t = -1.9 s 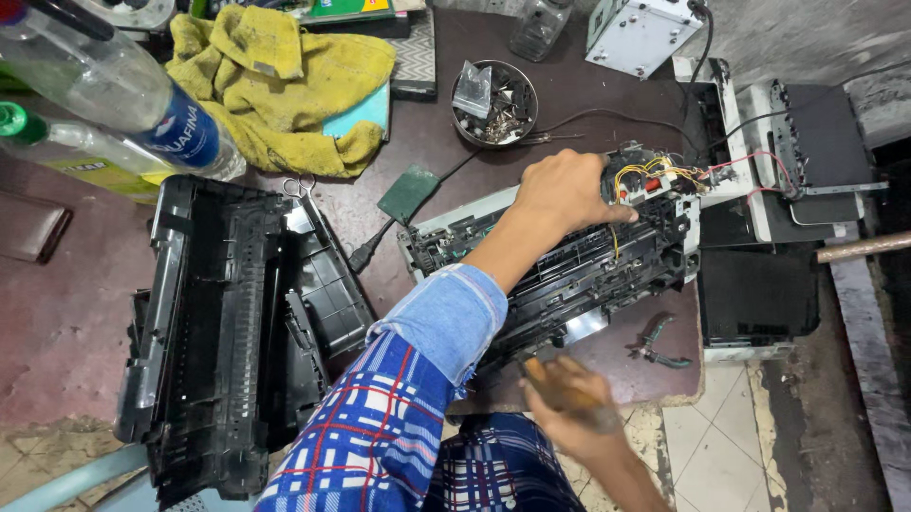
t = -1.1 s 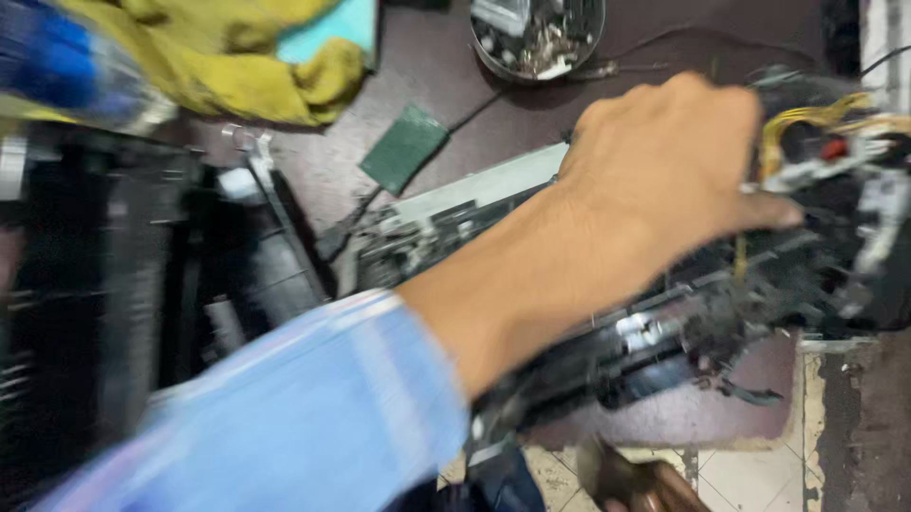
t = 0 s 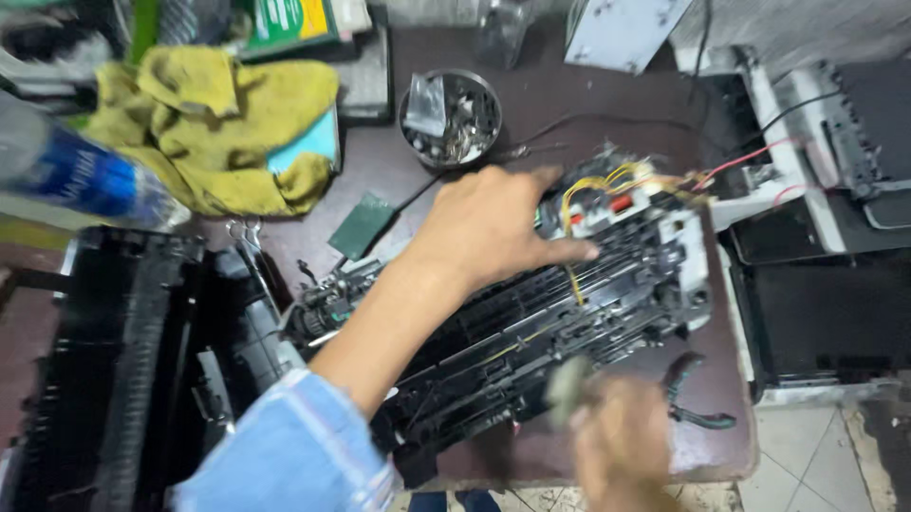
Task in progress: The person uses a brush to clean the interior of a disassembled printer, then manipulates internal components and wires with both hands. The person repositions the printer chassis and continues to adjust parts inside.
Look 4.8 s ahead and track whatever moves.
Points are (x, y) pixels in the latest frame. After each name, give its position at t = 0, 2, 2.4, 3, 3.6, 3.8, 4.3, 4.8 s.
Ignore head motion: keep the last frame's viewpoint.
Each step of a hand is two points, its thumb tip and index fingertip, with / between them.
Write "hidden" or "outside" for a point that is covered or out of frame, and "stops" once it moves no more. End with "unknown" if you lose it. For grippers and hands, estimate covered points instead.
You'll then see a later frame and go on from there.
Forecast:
disassembled printer chassis: (512, 313) (524, 254) (547, 236) (592, 200) (513, 296) (511, 303) stops
wooden-handled paintbrush: (591, 405) hidden hidden hidden (658, 371) (654, 369) (706, 371) (667, 282)
left hand: (595, 259)/(558, 177) (568, 234)/(545, 154) unknown
right hand: (584, 407)/(604, 369) (616, 252)/(637, 231) unknown

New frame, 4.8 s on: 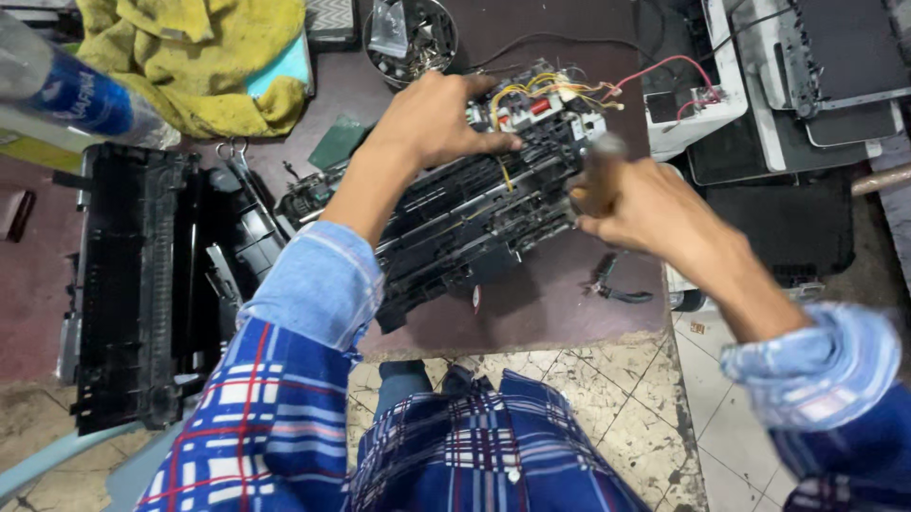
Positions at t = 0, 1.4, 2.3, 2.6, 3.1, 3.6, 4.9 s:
disassembled printer chassis: (455, 199) (460, 193) (491, 216) (465, 189) (459, 180) stops
wooden-handled paintbrush: (601, 178) (512, 279) (586, 315) (571, 304) stops
yellow wire bundle: (515, 94) (515, 94) (515, 94) (515, 94) (515, 94) (533, 243) (532, 223)
left hand: (513, 150)/(487, 85) (511, 142)/(493, 69) (545, 235)/(538, 148) (511, 254)/(519, 182) (511, 254)/(516, 189) (503, 265)/(520, 184) (509, 250)/(495, 193)
right hand: (577, 226)/(581, 200) (508, 273)/(490, 258) (587, 312)/(574, 284) (579, 304)/(572, 275) (582, 264)/(584, 249) (543, 245)/(550, 229) (534, 223)/(535, 205)

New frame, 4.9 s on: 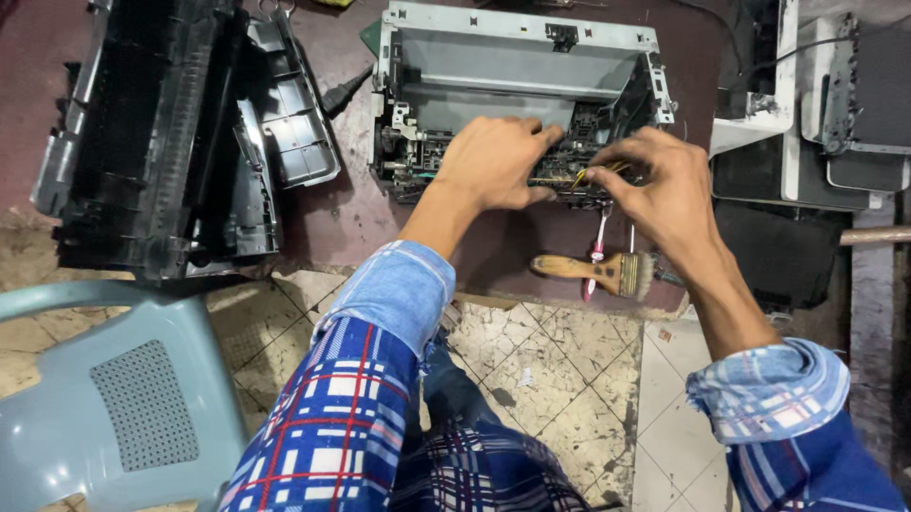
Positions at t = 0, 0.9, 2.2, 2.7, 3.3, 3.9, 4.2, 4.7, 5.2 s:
yellow wire bundle: (587, 175) (592, 171) (595, 180) (566, 183) (581, 172) (581, 177) (612, 175) (666, 169) (669, 172)
left hand: (548, 200)/(554, 132) (541, 199)/(549, 136) (535, 196)/(540, 137) (537, 197)/(541, 139) (559, 208)/(535, 151) (559, 205)/(545, 147) (555, 197)/(576, 152) (557, 196)/(576, 163) (558, 197)/(570, 167)
right hand: (591, 175)/(599, 155) (586, 192)/(588, 168) (575, 183)/(572, 166) (579, 199)/(571, 178) (571, 177)/(573, 155) (575, 168)/(580, 147) (585, 166)/(591, 139) (594, 182)/(593, 162) (597, 198)/(604, 178)

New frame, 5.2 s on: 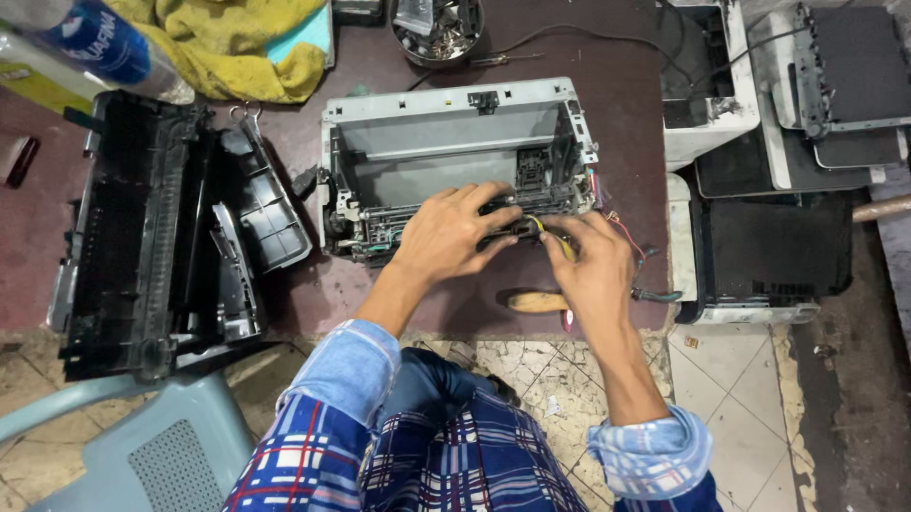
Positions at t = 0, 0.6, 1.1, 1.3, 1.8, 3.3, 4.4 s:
disassembled printer chassis: (455, 171) (464, 168) (489, 161) (488, 163) (492, 160) (478, 153) (479, 159)
yellow wire bundle: (548, 233) (540, 225) (532, 223) (553, 220) (553, 219) (556, 210) (553, 210)
left hand: (510, 244)/(516, 214) (510, 240)/(517, 208) (516, 233)/(521, 203) (514, 232)/(522, 204) (508, 230)/(518, 202) stops
right hand: (546, 238)/(549, 218) (546, 239)/(557, 231) (530, 231)/(524, 238) (539, 231)/(545, 234) (540, 238)/(550, 231) (578, 214)/(581, 198) (579, 227)/(581, 189)

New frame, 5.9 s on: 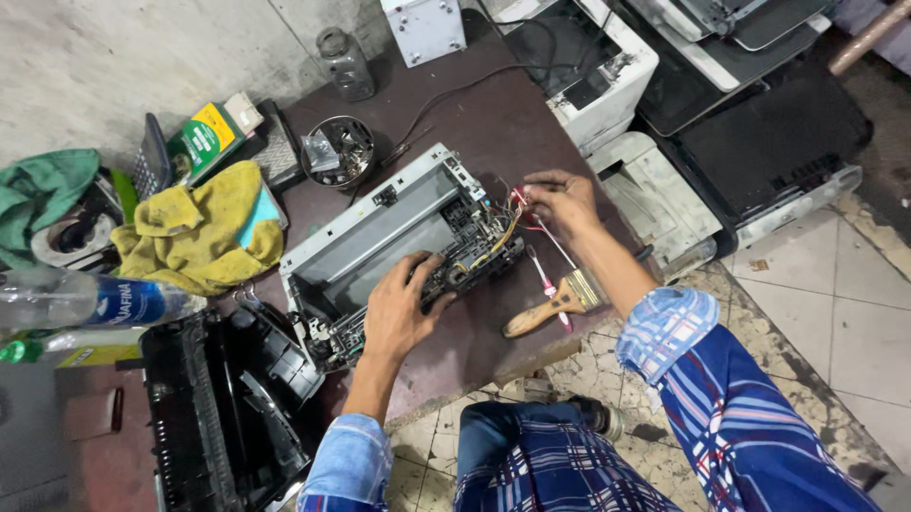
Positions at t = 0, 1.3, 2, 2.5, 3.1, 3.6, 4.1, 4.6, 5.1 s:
disassembled printer chassis: (401, 256) (397, 259) (395, 262) stops
yellow wire bundle: (498, 242) (489, 258) (493, 260) (477, 281) (519, 250) (520, 283) (458, 239) stops
left hand: (452, 299)/(437, 257) (454, 301)/(430, 252) (456, 301)/(431, 252) (463, 298)/(427, 255) (478, 283)/(483, 237) (504, 282)/(508, 266) (456, 239)/(454, 225) (460, 245)/(454, 245) (459, 245)/(452, 243)
right hand: (528, 191)/(528, 180) (510, 242)/(505, 226) (520, 260)/(519, 247) (478, 323)/(479, 300) (535, 193)/(534, 183) (520, 218)/(510, 213) (532, 207)/(527, 203) (526, 210)/(526, 179) (525, 210)/(521, 196)

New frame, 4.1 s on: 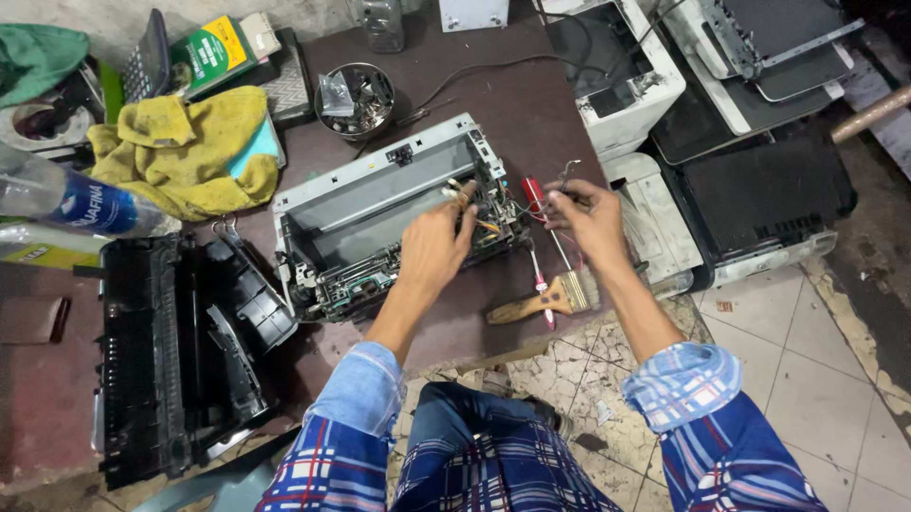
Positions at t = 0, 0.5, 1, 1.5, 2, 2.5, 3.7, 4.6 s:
left hand: (472, 210)/(472, 196) (475, 217)/(467, 216) stops
right hand: (552, 196)/(546, 191) (545, 198)/(552, 167) (543, 198)/(541, 183) (545, 204)/(539, 198) (548, 209)/(541, 197) (520, 203)/(512, 190) (515, 259)/(520, 201) (523, 227)/(525, 210)

